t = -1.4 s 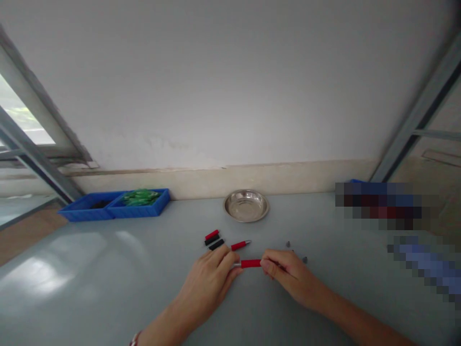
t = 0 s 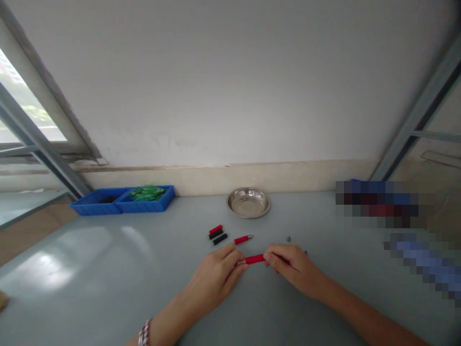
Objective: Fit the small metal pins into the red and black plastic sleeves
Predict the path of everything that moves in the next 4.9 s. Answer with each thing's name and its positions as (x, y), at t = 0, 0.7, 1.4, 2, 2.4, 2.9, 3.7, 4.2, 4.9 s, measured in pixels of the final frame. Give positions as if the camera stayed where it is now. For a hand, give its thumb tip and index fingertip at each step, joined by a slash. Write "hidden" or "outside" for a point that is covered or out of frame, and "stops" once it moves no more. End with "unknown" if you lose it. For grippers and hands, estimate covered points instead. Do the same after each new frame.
clear pen barrel with red sleeve: (254, 259) (252, 260) (249, 269) (245, 257) (207, 216) (210, 225) (212, 225) (212, 226) (212, 229)
small conical metal tip: hidden (267, 257) (265, 268) (265, 258) (282, 246) (292, 245) (293, 248) hidden hidden
left hand: (247, 266)/(244, 271) (243, 251)/(236, 286) (242, 261)/(220, 284) (239, 249)/(225, 279) (204, 222)/(202, 225) (205, 227)/(203, 226) (222, 243)/(217, 222) (217, 240)/(217, 223) (214, 241)/(217, 223)
right hand: (264, 255)/(271, 272) (270, 261)/(261, 258) (273, 272)/(260, 262) (271, 260)/(261, 253) (284, 246)/(292, 257) (295, 247)/(303, 255) (297, 250)/(302, 257) (292, 250)/(301, 255) (295, 253)/(299, 253)

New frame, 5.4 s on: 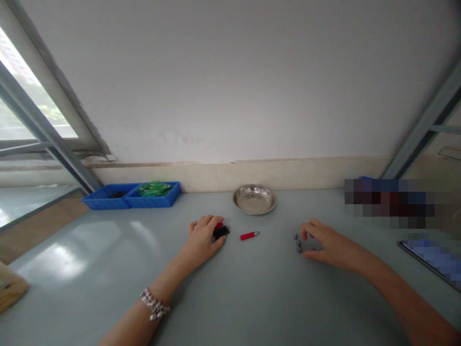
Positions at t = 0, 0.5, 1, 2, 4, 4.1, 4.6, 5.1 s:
clear pen barrel with red sleeve: (247, 235) (247, 235) (247, 235) (247, 235) (252, 236) (251, 236) (258, 241) (262, 248)
small conical metal tip: (257, 234) (257, 234) (257, 234) (257, 234) (264, 233) (264, 234) (271, 239) (272, 240)
left hand: (223, 237)/(225, 222) (219, 231)/(222, 228) (221, 231)/(223, 227) (232, 240)/(232, 227) (239, 239)/(241, 237) (238, 241)/(241, 237) (243, 247)/(247, 243) (247, 251)/(251, 248)
right hand: (308, 253)/(305, 244) (308, 252)/(305, 244) (309, 253)/(304, 243) (313, 240)/(304, 237) (292, 216)/(289, 209) (279, 229)/(283, 234) (270, 241)/(280, 254) (272, 243)/(282, 259)

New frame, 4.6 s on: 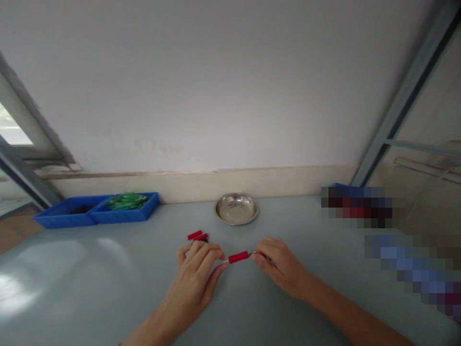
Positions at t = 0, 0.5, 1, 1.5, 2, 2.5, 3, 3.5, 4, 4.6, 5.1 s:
clear pen barrel with red sleeve: (238, 257) (241, 264) (241, 265) (240, 262) (239, 266) (238, 266) (237, 270) (233, 274) (184, 222) (192, 234) (191, 232)
small conical metal tip: (251, 254) (252, 255) (253, 256) (254, 257) (253, 262) (251, 263) (251, 267) (249, 272) (257, 258) (270, 240) hidden
left hand: (222, 265)/(226, 260) (226, 269)/(230, 265) (226, 272)/(227, 278) (227, 270)/(228, 276) (226, 268)/(223, 288) (227, 267)/(222, 285) (229, 261)/(220, 300) (227, 266)/(215, 297) (183, 231)/(179, 238) (182, 237)/(184, 234) (193, 237)/(193, 230)
right hand: (250, 256)/(261, 268) (252, 258)/(262, 274) (251, 261)/(256, 273) (247, 274)/(249, 261) (249, 265)/(251, 269) (250, 258)/(251, 266) (249, 262)/(249, 262) (251, 272)/(248, 271) (260, 261)/(254, 260) (272, 240)/(267, 242) (271, 253)/(269, 256)

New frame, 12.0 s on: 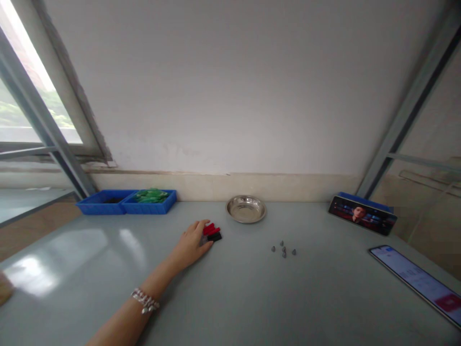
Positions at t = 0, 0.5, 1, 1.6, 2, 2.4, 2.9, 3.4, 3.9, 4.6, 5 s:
clear pen barrel with black sleeve: (215, 238) (215, 238) (215, 238) (218, 242) (231, 235) (246, 245) (249, 249) stops
small conical metal tip: (274, 249) (274, 249) (274, 249) (270, 247) (267, 245) (265, 243) (260, 248) (260, 252) stops
left hand: (211, 241)/(211, 222) (211, 242)/(211, 223) (212, 246)/(209, 238) (206, 247)/(207, 246) (219, 241)/(220, 240) (234, 253)/(236, 254) (239, 258)/(240, 258) (239, 260)/(239, 262) (238, 261)/(239, 265) (240, 259)/(237, 264) (240, 257)/(237, 259)

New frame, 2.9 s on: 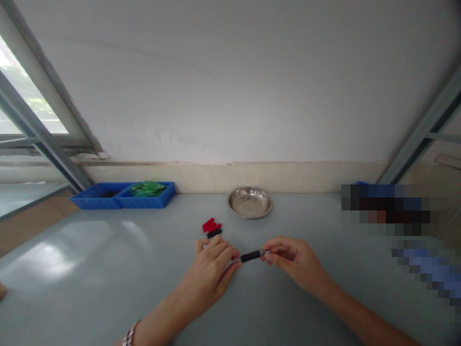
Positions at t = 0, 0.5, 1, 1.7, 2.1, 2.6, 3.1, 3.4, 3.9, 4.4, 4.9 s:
clear pen barrel with black sleeve: (250, 256) (250, 259) (250, 261) (251, 259) (252, 258) (253, 258) (254, 259) (254, 257) (255, 261) (194, 207) (202, 221)
small conical metal tip: (264, 252) (264, 256) (263, 258) (264, 256) (266, 258) (266, 256) (267, 257) (266, 256) (228, 224) (202, 202) (209, 218)
left hand: (239, 263)/(241, 262) (239, 265)/(240, 266) (238, 267)/(240, 270) (240, 263)/(238, 268) (241, 261)/(237, 262) (242, 262)/(238, 263) (243, 262)/(239, 265) (242, 261)/(239, 264) (242, 265)/(241, 268) (189, 215)/(185, 210) (195, 225)/(194, 224)
right hand: (263, 257)/(261, 253) (263, 259)/(261, 257) (264, 259)/(261, 261) (264, 257)/(261, 257) (262, 262)/(263, 264) (263, 263)/(264, 256) (265, 260)/(264, 261) (262, 266)/(262, 259) (264, 261)/(266, 267) (273, 245)/(270, 239) (281, 241)/(278, 241)

